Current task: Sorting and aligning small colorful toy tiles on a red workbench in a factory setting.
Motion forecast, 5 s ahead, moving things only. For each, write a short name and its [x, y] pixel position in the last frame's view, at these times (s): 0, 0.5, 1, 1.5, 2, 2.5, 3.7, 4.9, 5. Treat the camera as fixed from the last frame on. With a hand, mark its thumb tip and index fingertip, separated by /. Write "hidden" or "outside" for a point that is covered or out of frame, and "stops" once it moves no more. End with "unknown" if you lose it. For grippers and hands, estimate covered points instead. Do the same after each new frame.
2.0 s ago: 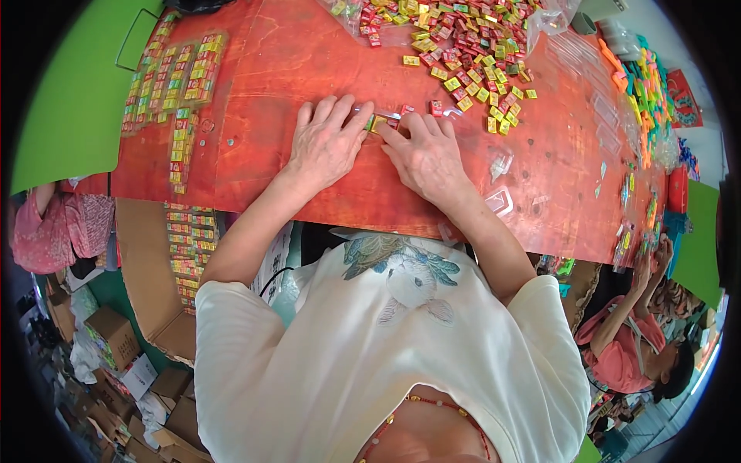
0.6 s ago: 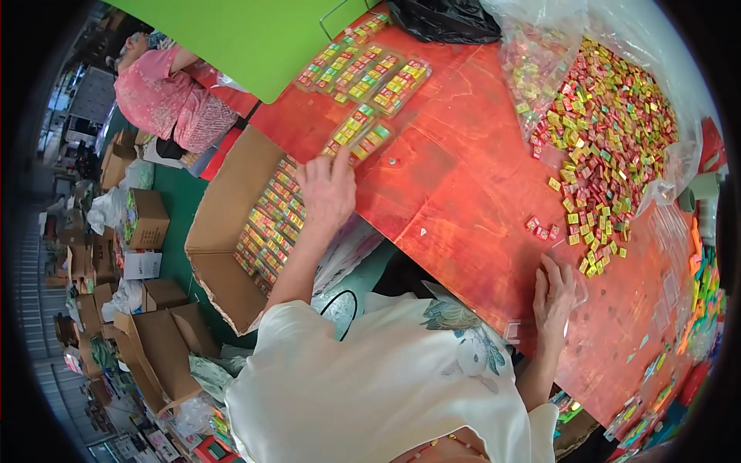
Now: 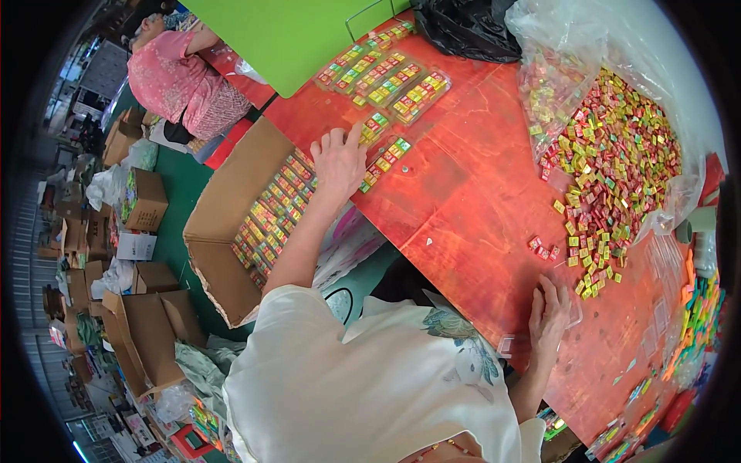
clear tray packed with colorful tiles: [384, 163] [381, 151] [336, 117] [317, 115] [324, 110] [335, 126] stops
clear tray packed with colorful tiles: [366, 137] [357, 133] [316, 113] [306, 103] [314, 96] [324, 114] stops
long clear plastic tray: [567, 303] [567, 303] [567, 303] [579, 296] [573, 299] [534, 292] stops
left hand: [366, 150]/[357, 122] [380, 166]/[373, 132] [337, 136]/[329, 108] [321, 126]/[316, 100] [320, 122]/[314, 97] [502, 237]/[527, 221] [493, 230]/[503, 212] [496, 246]/[505, 227] [496, 247]/[505, 226]
right hand: [540, 293]/[544, 278] [542, 290]/[545, 277] [541, 293]/[543, 278] [532, 297]/[538, 284] [557, 290]/[570, 277] [540, 272]/[551, 257] [537, 252]/[543, 240] [512, 262]/[520, 249] [517, 258]/[524, 246]

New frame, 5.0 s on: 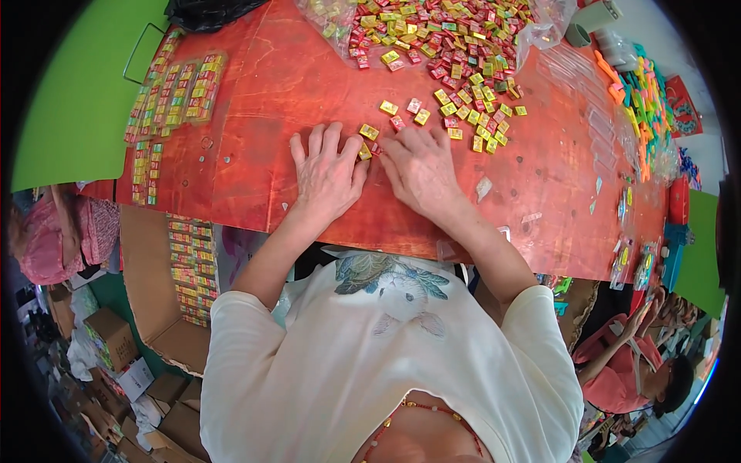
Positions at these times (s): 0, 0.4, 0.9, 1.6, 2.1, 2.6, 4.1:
row of red and yellow tiles: hidden hidden hidden [378, 153] [375, 150] [377, 151] [388, 140]
left hand: [361, 162]/[356, 138] [371, 159]/[359, 133] [375, 155]/[362, 132] [350, 153]/[342, 121] [349, 178]/[346, 135] [370, 176]/[362, 139] [380, 155]/[374, 132]
right hand: [387, 159]/[386, 143] [384, 149]/[384, 141] [398, 149]/[393, 132] [386, 69]/[392, 58] [405, 141]/[397, 122] [402, 156]/[395, 136] [411, 142]/[414, 131]

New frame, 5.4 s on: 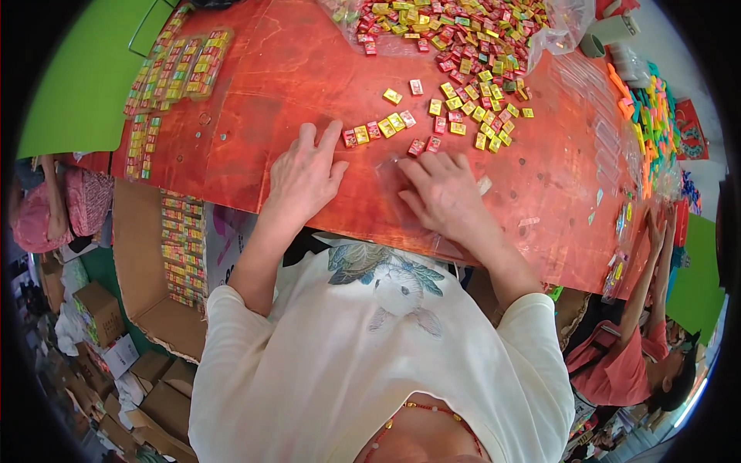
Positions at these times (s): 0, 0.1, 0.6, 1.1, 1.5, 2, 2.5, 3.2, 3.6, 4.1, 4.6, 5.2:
long clear plastic tray: [399, 191] [396, 193] [398, 204] [398, 204] [398, 204] [398, 204] [400, 203] [396, 199] [395, 194] [150, 146] stops
row of red and yellow tiles: [379, 128] [379, 128] [381, 128] [386, 126] [391, 122] [401, 177] [400, 201] [396, 197] [397, 194] [149, 144] stops
left hand: [339, 164]/[334, 124] [340, 160]/[336, 122] [359, 151]/[353, 116] [367, 149]/[360, 116] [381, 142]/[372, 121] [383, 188]/[388, 167] [370, 206]/[379, 161] [381, 214]/[379, 152] [371, 205]/[387, 176] [167, 160]/[150, 148] [200, 138]/[187, 115] [406, 133]/[419, 95]
right hand: [407, 192]/[405, 165] [401, 197]/[391, 174] [414, 108]/[393, 89] [424, 125]/[409, 103] [407, 129]/[404, 109] [420, 184]/[420, 167] [434, 220]/[436, 192] [419, 225]/[416, 197] [433, 218]/[432, 194] [433, 207]/[429, 185] [445, 178]/[459, 147] [453, 155]/[459, 133]

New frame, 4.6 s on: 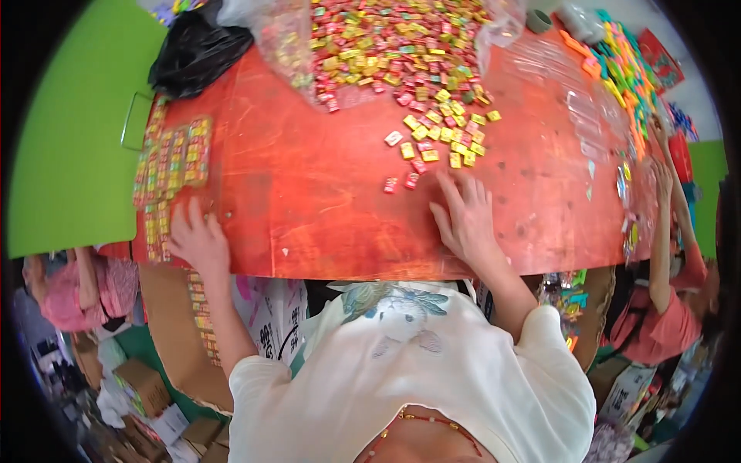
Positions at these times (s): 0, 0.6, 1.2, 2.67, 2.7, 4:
row of red and yellow tiles: hidden [407, 158] [399, 164] [395, 172] [394, 172] [414, 186]
left hand: [210, 217]/[194, 199] [389, 175]/[391, 137] [380, 177]/[387, 152] [380, 182]/[385, 156] [382, 176]/[386, 151] [413, 205]/[413, 170]
right hand: [437, 206]/[440, 174] [438, 183]/[438, 160] [416, 180]/[413, 162] [407, 168]/[404, 153] [409, 168]/[405, 154] [441, 196]/[444, 178]

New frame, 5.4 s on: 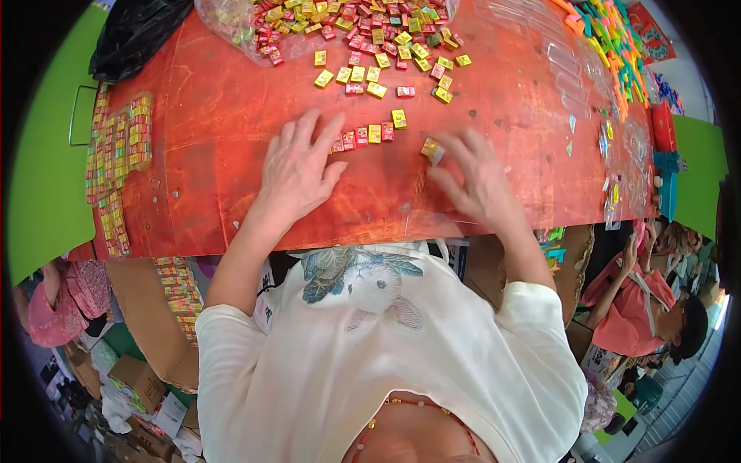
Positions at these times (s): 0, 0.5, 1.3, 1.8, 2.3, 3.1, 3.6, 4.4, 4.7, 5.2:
long clear plastic tray: [435, 222] [396, 214] [386, 222] [386, 222] [384, 221] [360, 208] [234, 171] [111, 233] [112, 221] [112, 221]
row of red and yellow tiles: [362, 137] [361, 137] [362, 139] [388, 211] [384, 219] [359, 208] [233, 169] [111, 233] [112, 221] [112, 221]
left hand: [338, 163]/[340, 114] [327, 168]/[327, 120] [346, 158]/[345, 131] [365, 221]/[374, 197] [358, 238]/[362, 192] [358, 225]/[348, 175] [245, 188]/[224, 165] [136, 220]/[120, 214] [272, 195]/[258, 165] [309, 210]/[302, 182]
right hand: [433, 171]/[433, 138] [371, 202]/[363, 175] [385, 146]/[381, 125] [411, 214]/[408, 192] [423, 223]/[417, 199] [395, 199]/[391, 178] [386, 186]/[377, 163] [390, 172]/[389, 159] [488, 17]/outside outside

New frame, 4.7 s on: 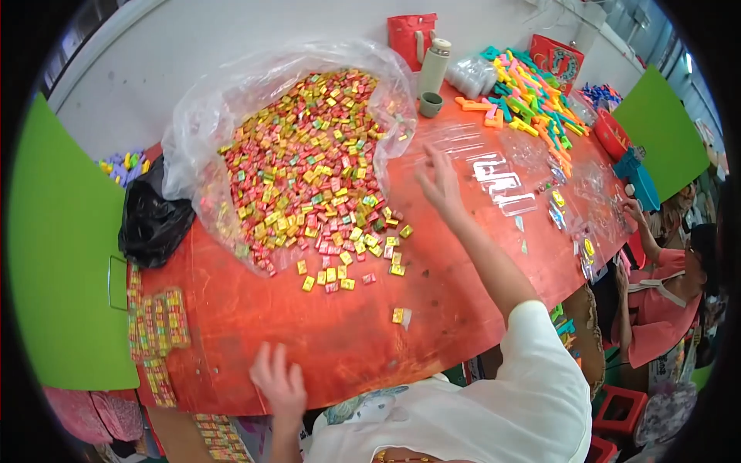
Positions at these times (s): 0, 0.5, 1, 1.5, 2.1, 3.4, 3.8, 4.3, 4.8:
small gray-green cup: [431, 104] [432, 103] [424, 93] [436, 136] [551, 294] [610, 333] [575, 284] [475, 83] [435, 98]
left hand: [292, 368]/[277, 348] [325, 375]/[314, 356] [327, 376]/[316, 357] [324, 375]/[314, 357] [325, 370]/[317, 351] [324, 365]/[315, 345] [303, 361]/[306, 346] [321, 374]/[312, 361] [327, 382]/[322, 367]
right hand: [415, 176]/[425, 147] [419, 111]/[452, 94] [415, 104]/[435, 81] [426, 231]/[409, 132] [436, 407]/[407, 294] [279, 336]/[222, 39] [303, 154]/outside [463, 94]/[482, 64] [428, 103]/[444, 90]

